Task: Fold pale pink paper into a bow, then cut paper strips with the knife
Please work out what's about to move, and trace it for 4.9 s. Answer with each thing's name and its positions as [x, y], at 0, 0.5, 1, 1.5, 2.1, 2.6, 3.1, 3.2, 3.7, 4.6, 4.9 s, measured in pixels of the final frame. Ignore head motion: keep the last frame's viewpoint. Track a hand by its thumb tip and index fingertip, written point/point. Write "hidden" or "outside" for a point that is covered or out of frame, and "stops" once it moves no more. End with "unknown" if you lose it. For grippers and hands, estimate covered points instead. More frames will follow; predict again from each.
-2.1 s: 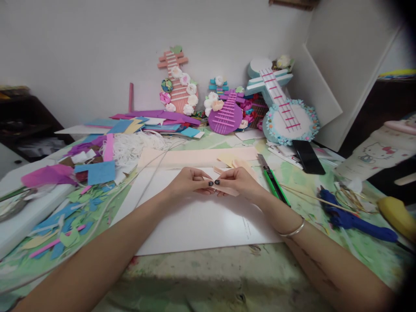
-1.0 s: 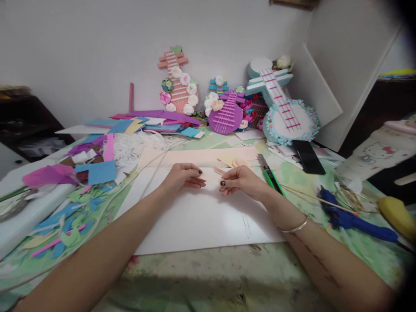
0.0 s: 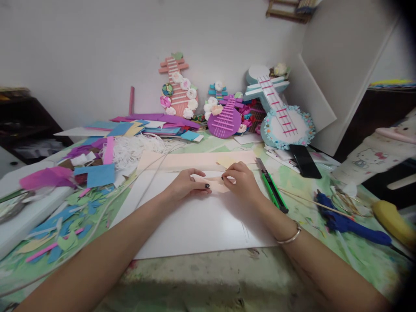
left hand: [212, 185]/[205, 176] [210, 182]/[206, 177] [209, 183]/[205, 180] [208, 174]/[206, 176] [210, 183]/[207, 181] [211, 184]/[199, 178] [212, 176]/[205, 177] [212, 178]/[204, 177] [207, 174]/[204, 162] [211, 175]/[210, 176] [210, 182]/[209, 183]
right hand: [225, 176]/[222, 179] [219, 180]/[215, 183] [214, 184]/[210, 181] [216, 182]/[211, 179] [219, 183]/[213, 178] [211, 190]/[210, 181] [211, 186]/[211, 177] [211, 186]/[210, 178] [210, 184]/[212, 185] [212, 180]/[210, 185] [217, 179]/[216, 162]

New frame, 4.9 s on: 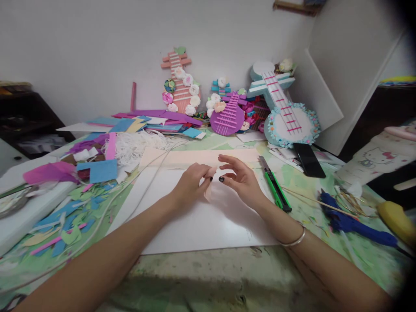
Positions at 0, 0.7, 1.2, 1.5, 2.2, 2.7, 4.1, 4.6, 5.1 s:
pale pink folded paper: [210, 182] [217, 177] [216, 183] [216, 184] [214, 184] [212, 184] [207, 175] [199, 179] [203, 176]
pale pink folded paper: [244, 166] [244, 166] [244, 166] [244, 166] [244, 166] [244, 166] [242, 168] [242, 171] [242, 177]
left hand: [213, 179]/[212, 181] [206, 182]/[211, 176] [205, 185]/[205, 185] [207, 185]/[207, 186] [208, 184]/[212, 183] [202, 187]/[205, 184] [207, 176]/[206, 174] [204, 173]/[210, 174] [206, 174]/[212, 167]
right hand: [221, 177]/[220, 160] [224, 177]/[223, 175] [226, 182]/[223, 181] [225, 182]/[222, 182] [224, 183]/[214, 184] [225, 182]/[216, 184] [249, 169]/[250, 168] [250, 171]/[249, 172] [241, 172]/[239, 167]

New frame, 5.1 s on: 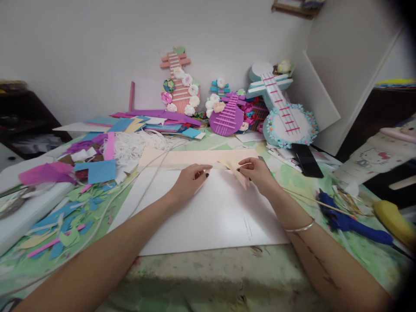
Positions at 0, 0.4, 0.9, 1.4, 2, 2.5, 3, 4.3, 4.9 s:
pale pink folded paper: [203, 176] [213, 182] [209, 193] [209, 192] [211, 185] [210, 190] [211, 188] [212, 186] [216, 173]
pale pink folded paper: [242, 178] [219, 192] [206, 197] hidden hidden hidden hidden hidden hidden
left hand: [207, 174]/[211, 167] [210, 182]/[209, 179] [214, 185]/[209, 184] [210, 187]/[209, 187] [210, 185]/[204, 184] [215, 185]/[210, 185] [213, 189]/[208, 191] [205, 189]/[201, 192] [202, 167]/[200, 167]
right hand: [241, 173]/[239, 167] [222, 186]/[220, 181] [219, 187]/[212, 187] [220, 188]/[210, 188] [221, 185]/[218, 179] [217, 187]/[218, 187] [220, 188]/[213, 184] [224, 185]/[214, 184] [225, 178]/[223, 184]

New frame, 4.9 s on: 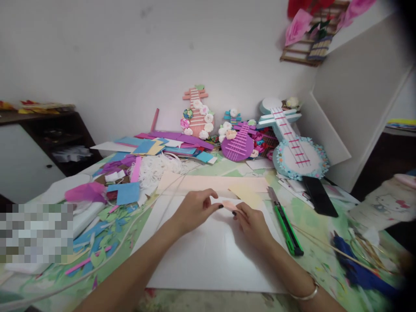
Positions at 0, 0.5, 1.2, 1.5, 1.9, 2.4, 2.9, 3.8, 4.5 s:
pale pink folded paper: [229, 206] [232, 208] [230, 210] [230, 208] [231, 209] [241, 208] [251, 202] [233, 203] [233, 211]
thin white paper strip: hidden hidden [186, 162] [172, 145] [172, 129] [213, 89] [242, 190] hidden hidden
left hand: [217, 202]/[215, 201] [188, 161]/[186, 157] [188, 162]/[186, 158] [171, 133]/[169, 135] [172, 117]/[170, 116] [225, 71]/[223, 77] [250, 186]/[245, 196] [231, 192]/[232, 197] [230, 210]/[225, 213]
right hand: [237, 211]/[235, 216] [235, 210]/[234, 218] [234, 212]/[232, 219] [234, 212]/[233, 220] [233, 210]/[233, 219] [239, 203]/[235, 211] [248, 192]/[248, 199] [231, 213]/[237, 185] [235, 211]/[229, 208]

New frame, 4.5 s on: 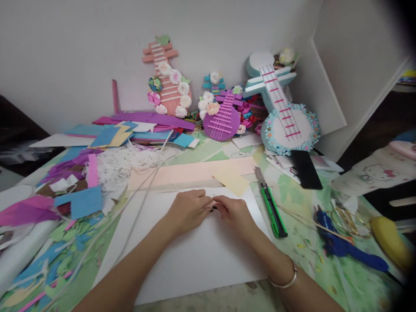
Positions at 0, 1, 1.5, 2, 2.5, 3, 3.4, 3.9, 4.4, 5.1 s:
pale pink folded paper: [215, 205] [212, 203] [211, 203] [213, 199] [218, 194] [221, 194] [221, 192] [203, 214] [214, 210] [225, 203]
left hand: [211, 205]/[207, 209] [203, 203]/[200, 211] [204, 204]/[202, 210] [209, 200]/[212, 193] [210, 203]/[217, 202] [209, 199]/[220, 197] [216, 207]/[225, 204] [212, 205]/[205, 210] [213, 208]/[208, 211] [212, 204]/[219, 203]
right hand: [217, 204]/[211, 202] [219, 204]/[212, 199] [217, 205]/[211, 201] [220, 201]/[215, 205] [220, 198]/[218, 201] [220, 198]/[217, 199] [224, 196]/[222, 195] [214, 214]/[209, 212] [215, 212]/[216, 216] [225, 200]/[224, 200]

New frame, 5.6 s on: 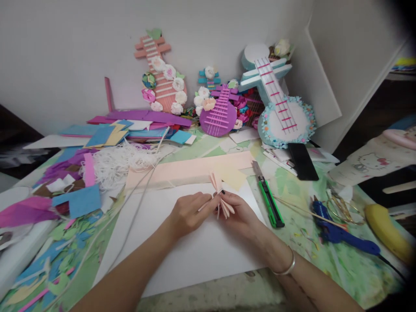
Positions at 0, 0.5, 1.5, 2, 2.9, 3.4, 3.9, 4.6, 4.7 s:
left hand: [211, 204]/[224, 197] [210, 196]/[218, 196] [218, 194]/[212, 195] [212, 194]/[210, 193] [212, 194]/[212, 193] [213, 197]/[215, 194] [211, 192]/[212, 186] [217, 193]/[216, 198] [217, 193]/[216, 197]
right hand: [219, 193]/[219, 195] [217, 195]/[217, 195] [217, 196]/[219, 189] [217, 196]/[221, 185] [217, 197]/[221, 187] [219, 196]/[223, 189] [220, 194]/[225, 188] [220, 194]/[224, 195] [220, 195]/[221, 195]

